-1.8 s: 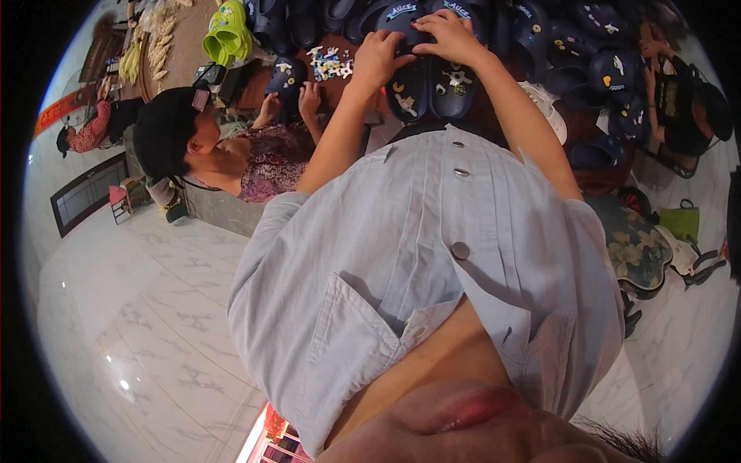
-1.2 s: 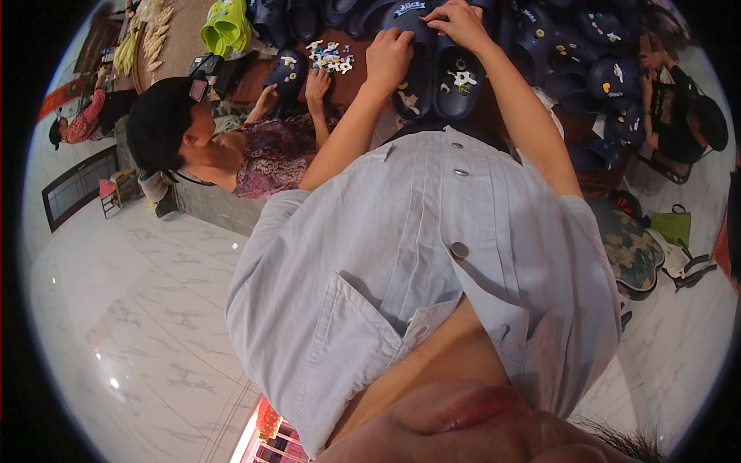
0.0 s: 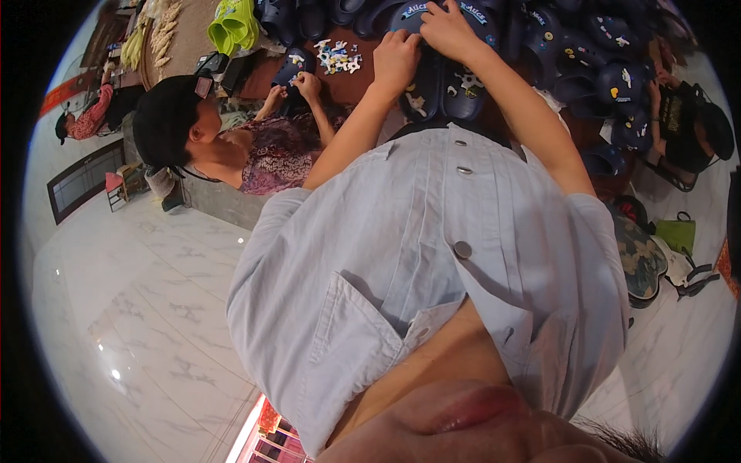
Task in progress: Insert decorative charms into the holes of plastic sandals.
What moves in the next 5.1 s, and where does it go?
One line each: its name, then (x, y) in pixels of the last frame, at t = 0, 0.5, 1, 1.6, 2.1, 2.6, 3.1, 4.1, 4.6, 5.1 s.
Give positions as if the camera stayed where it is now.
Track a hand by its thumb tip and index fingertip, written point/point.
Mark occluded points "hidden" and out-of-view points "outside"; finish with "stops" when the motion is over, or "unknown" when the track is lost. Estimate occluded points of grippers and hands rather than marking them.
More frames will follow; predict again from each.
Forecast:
small orange and blue shoe charm: hidden hidden hidden (502, 75) (502, 75) (500, 63) (475, 80) (488, 47) stops
left hand: (417, 52)/(419, 39) (418, 50)/(417, 39) (378, 74)/(376, 66) (404, 99)/(399, 92) (408, 94)/(399, 93) (421, 81)/(416, 79) (470, 77)/(473, 82) (445, 84)/(453, 68) stops
right hand: (428, 37)/(434, 36) (454, 28)/(444, 23) (524, 79)/(519, 71) (513, 76)/(508, 70) (514, 77)/(507, 72) (508, 71)/(502, 60) (478, 90)/(478, 77) (490, 55)/(489, 46) (474, 69)/(485, 47) (483, 69)/(485, 48)

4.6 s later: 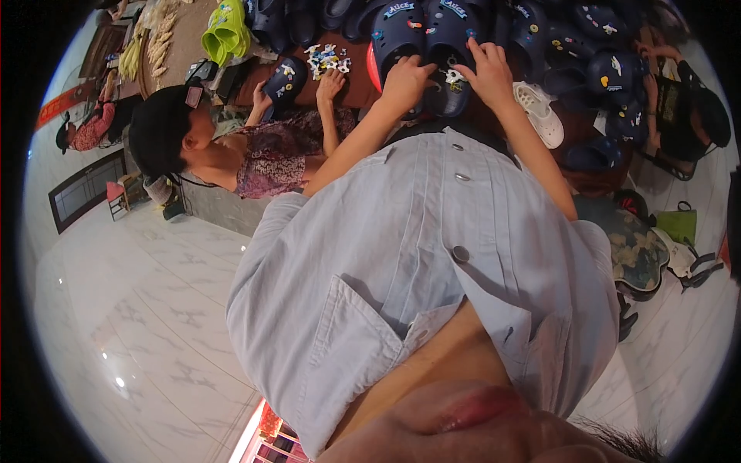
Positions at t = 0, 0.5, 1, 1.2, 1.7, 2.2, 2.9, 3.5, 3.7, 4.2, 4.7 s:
bunch of colorful shoe charms: (453, 76) (453, 76) (453, 76) (453, 76) (453, 76) (453, 76) (453, 76) (446, 81) (445, 82) (440, 85) (444, 65)
left hand: (432, 85)/(436, 68) (434, 86)/(437, 68) (431, 83)/(437, 64) (421, 84)/(428, 65) (411, 84)/(416, 70) (410, 83)/(415, 71) (398, 102)/(396, 89) (407, 94)/(409, 81) (409, 92)/(415, 80) (410, 78)/(409, 75) (374, 54)/(387, 58)
right hand: (460, 65)/(470, 42) (469, 64)/(469, 43) (467, 65)/(474, 40) (475, 68)/(485, 42) (516, 62)/(516, 56) (504, 88)/(504, 84) (489, 64)/(483, 56) (440, 83)/(438, 71) (442, 87)/(431, 77) (443, 95)/(432, 78) (442, 74)/(436, 58)

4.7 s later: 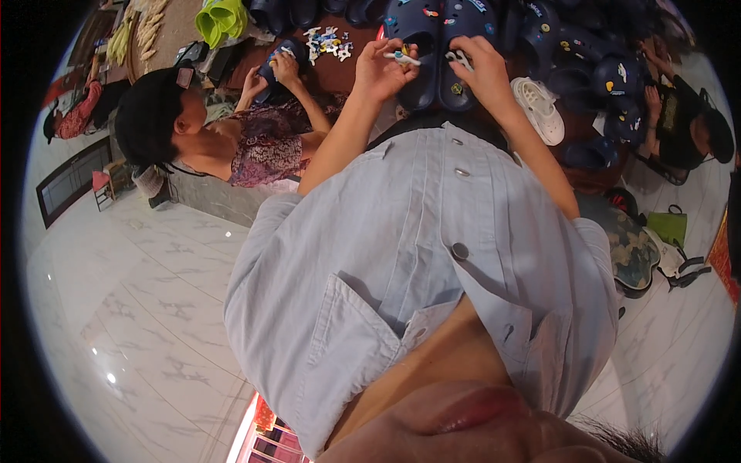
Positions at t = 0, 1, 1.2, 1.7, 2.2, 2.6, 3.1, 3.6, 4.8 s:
navy sandal with Alice logo: (415, 41) (415, 41) (415, 41) (415, 41) (422, 41) (549, 69) (569, 114) (576, 128) (576, 128)
navy sandal with Alice logo: (465, 37) (465, 37) (465, 37) (465, 37) (472, 37) (585, 78) (599, 123) stops
white plastic clog: (538, 110) (538, 110) (538, 110) (538, 110) (538, 110) (538, 110) (538, 110) (535, 106) (501, 53)
bunch of colorful shoe charms: (459, 59) (413, 68) (418, 72) (390, 69) (363, 60) (377, 62) (412, 49) (412, 66) (388, 72)
left hand: (383, 41)/(397, 46) (402, 55)/(420, 48) (406, 57)/(424, 53) (381, 48)/(389, 54) (345, 49)/(357, 44) (365, 51)/(373, 45) (398, 34)/(408, 35) (403, 54)/(413, 52) (381, 61)/(388, 57)
right hand: (454, 67)/(450, 50) (458, 81)/(454, 75) (436, 74)/(436, 67) (434, 75)/(427, 55) (434, 49)/(440, 48) (562, 80)/(562, 80) (592, 130)/(589, 129) (543, 111)/(553, 103) (514, 83)/(508, 73)

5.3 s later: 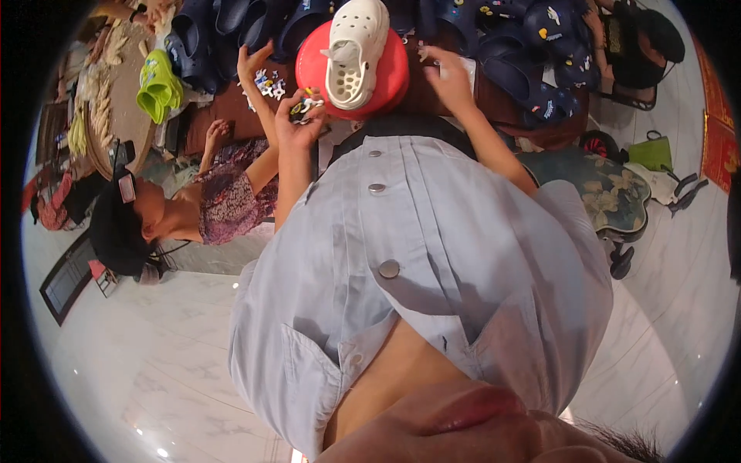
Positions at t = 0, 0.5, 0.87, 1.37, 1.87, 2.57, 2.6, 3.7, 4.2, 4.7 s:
white plastic clog: (355, 53) (355, 53) (355, 53) (355, 53) (355, 53) (355, 53) (355, 53) (355, 53) (355, 53) (340, 63)
navy sandal with white lettering: hidden hidden (479, 134) (479, 134) (464, 138) (470, 155) (467, 152) (520, 60) (527, 62) (527, 62)
bunch of colorful shoe charms: (306, 109) (314, 80) (358, 82) (387, 155) (359, 168) (368, 170) (366, 171) (322, 121) (314, 112) (298, 117)
left hand: (293, 98)/(300, 91) (304, 67)/(313, 63) (351, 68)/(361, 72) (390, 148)/(391, 152) (360, 165)/(355, 170) (374, 165)/(370, 170) (373, 165)/(370, 170) (306, 119)/(308, 111) (293, 112)/(293, 97) (279, 117)/(276, 90)
right hand: (432, 75)/(428, 55) (459, 165)/(458, 166) (442, 171)/(441, 173) (415, 178)/(417, 178) (428, 154)/(427, 154) (435, 179)/(436, 176) (436, 180)/(437, 177) (532, 72)/(532, 73) (462, 35)/(470, 19) (350, 14)/outside

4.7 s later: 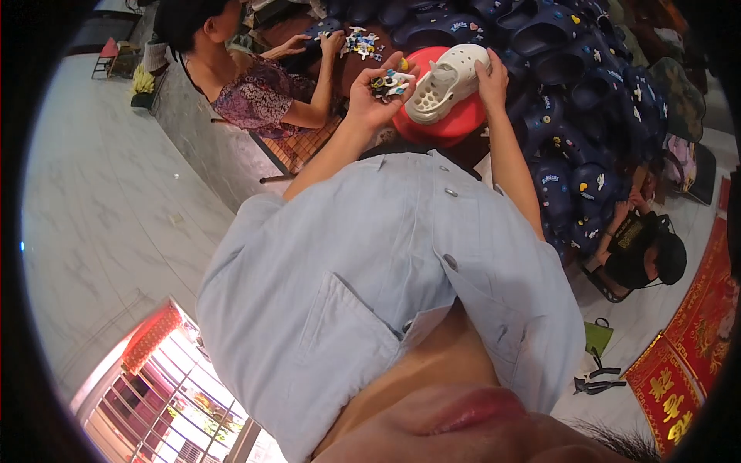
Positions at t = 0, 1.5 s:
bunch of colorful shoe charms: (390, 84) (430, 90)
left hand: (380, 71)/(398, 55) (438, 69)/(440, 78)
right hand: (478, 63)/(490, 51) (493, 80)/(503, 74)

